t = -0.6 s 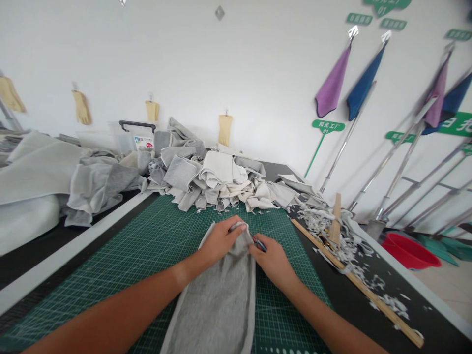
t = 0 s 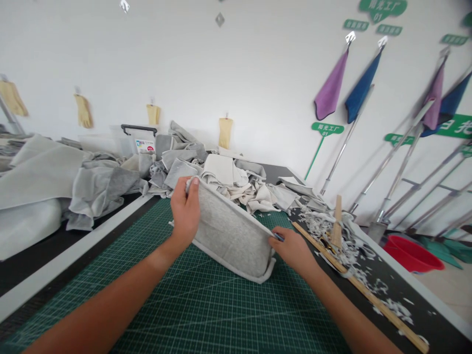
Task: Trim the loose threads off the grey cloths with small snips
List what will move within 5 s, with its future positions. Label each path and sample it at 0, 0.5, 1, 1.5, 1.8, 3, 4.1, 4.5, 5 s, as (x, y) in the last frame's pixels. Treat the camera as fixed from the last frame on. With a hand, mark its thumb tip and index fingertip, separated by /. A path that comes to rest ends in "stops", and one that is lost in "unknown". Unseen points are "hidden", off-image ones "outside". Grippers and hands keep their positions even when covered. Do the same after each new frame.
grey hemmed cloth: (231, 234) (208, 199) (208, 262) (200, 261) (198, 256) stops
small blue thread snips: (277, 236) (317, 219) (278, 238) (278, 242) (278, 238) (272, 239) stops
left hand: (197, 181)/(199, 186) (147, 141)/(155, 147) (175, 212)/(183, 209) (248, 242)/(253, 242) (258, 253)/(264, 252) (256, 243)/(259, 240) (258, 241)/(256, 241) stops
right hand: (273, 238)/(274, 244) (297, 219)/(317, 235) (268, 241)/(273, 244) (267, 249)/(269, 247) (270, 240)/(271, 241) (261, 240)/(269, 249) (263, 239)/(265, 243) (262, 240)/(261, 238) (262, 238)/(263, 242)

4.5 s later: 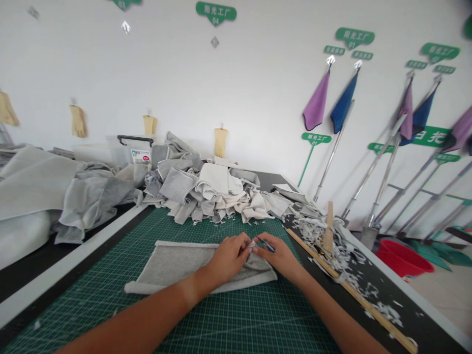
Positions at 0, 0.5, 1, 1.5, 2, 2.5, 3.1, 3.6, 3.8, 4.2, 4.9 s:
right hand: (256, 247)/(255, 245) (256, 245)/(257, 249) (256, 246)/(256, 247) (257, 245)/(263, 251) stops

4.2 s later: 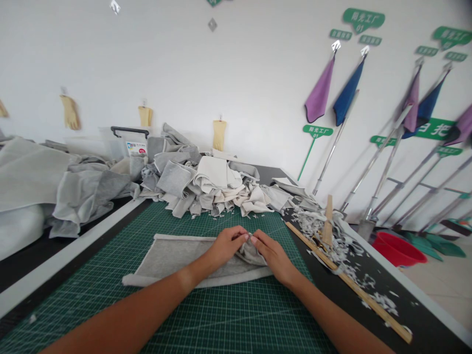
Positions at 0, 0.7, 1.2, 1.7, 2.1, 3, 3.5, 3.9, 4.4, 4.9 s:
grey hemmed cloth: (194, 256) (194, 255) (193, 255) (219, 239) (231, 223) (216, 247) (210, 256) (206, 271) (205, 283) (206, 289)
small blue thread snips: hidden hidden (262, 244) (274, 227) (307, 206) (280, 225) (269, 233) (261, 241) (260, 240) (263, 243)
left hand: (248, 236)/(249, 241) (247, 234)/(250, 239) (228, 212)/(232, 217) (219, 182)/(224, 187) (203, 146)/(212, 153) unknown
right hand: (255, 238)/(258, 249) (256, 235)/(260, 248) (251, 246)/(262, 253) (267, 229)/(272, 238) (298, 203)/(314, 227) unknown

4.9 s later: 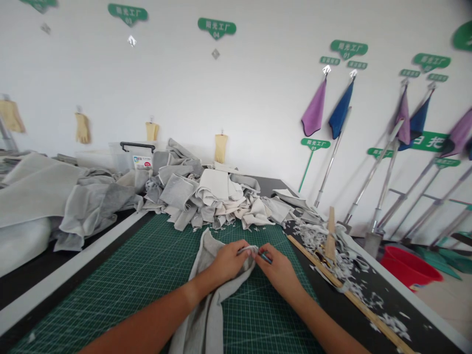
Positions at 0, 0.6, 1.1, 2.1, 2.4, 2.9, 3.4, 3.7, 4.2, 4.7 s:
grey hemmed cloth: (206, 307) (206, 308) (206, 308) (206, 306) (206, 306) (206, 306) (205, 307) (204, 314) (202, 324) (202, 327)
small blue thread snips: (265, 258) (267, 252) (266, 255) (269, 250) (268, 250) (270, 250) (268, 249) (260, 249) (257, 249) hidden
left hand: (249, 251)/(251, 256) (251, 249)/(253, 250) (254, 252)/(252, 255) (255, 253)/(247, 265) (256, 256)/(247, 262) (255, 252)/(250, 263) (252, 249)/(245, 255) (251, 246)/(247, 253) (255, 250)/(253, 258) (255, 250)/(250, 261)

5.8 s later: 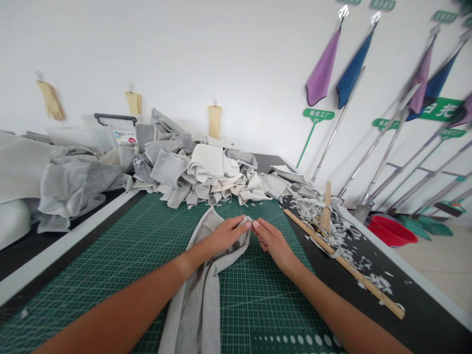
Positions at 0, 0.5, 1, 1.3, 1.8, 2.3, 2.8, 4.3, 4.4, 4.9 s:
grey hemmed cloth: (198, 288) (200, 280) (200, 279) (200, 280) (199, 282) (198, 282) (198, 282) (202, 279) (205, 277) (243, 241)
left hand: (251, 223)/(247, 232) (250, 222)/(248, 233) (251, 224)/(246, 234) (251, 224)/(248, 235) (249, 225)/(247, 234) (250, 224)/(246, 235) (250, 225)/(245, 236) (249, 221)/(249, 225) (248, 217)/(249, 222) (206, 160)/(210, 166)
right hand: (256, 222)/(258, 235) (255, 223)/(259, 236) (255, 224)/(259, 237) (255, 223)/(258, 236) (255, 223)/(259, 237) (255, 224)/(257, 237) (255, 224)/(258, 238) (248, 230)/(253, 237) (249, 230)/(254, 237) (256, 238)/(255, 243)

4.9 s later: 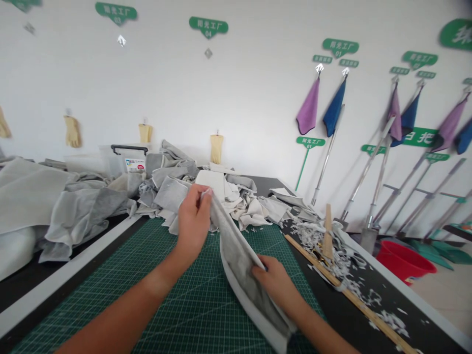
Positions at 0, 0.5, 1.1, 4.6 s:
grey hemmed cloth: (243, 270) (186, 228) (261, 295) (50, 224)
small blue thread snips: (263, 265) (298, 232) (274, 235) (309, 99)
left hand: (211, 193)/(213, 197) (139, 160)/(144, 164) (265, 299)/(269, 279) (252, 265)/(248, 229)
right hand: (257, 267)/(256, 273) (280, 235)/(287, 240) (259, 241)/(269, 250) (286, 117)/(296, 131)

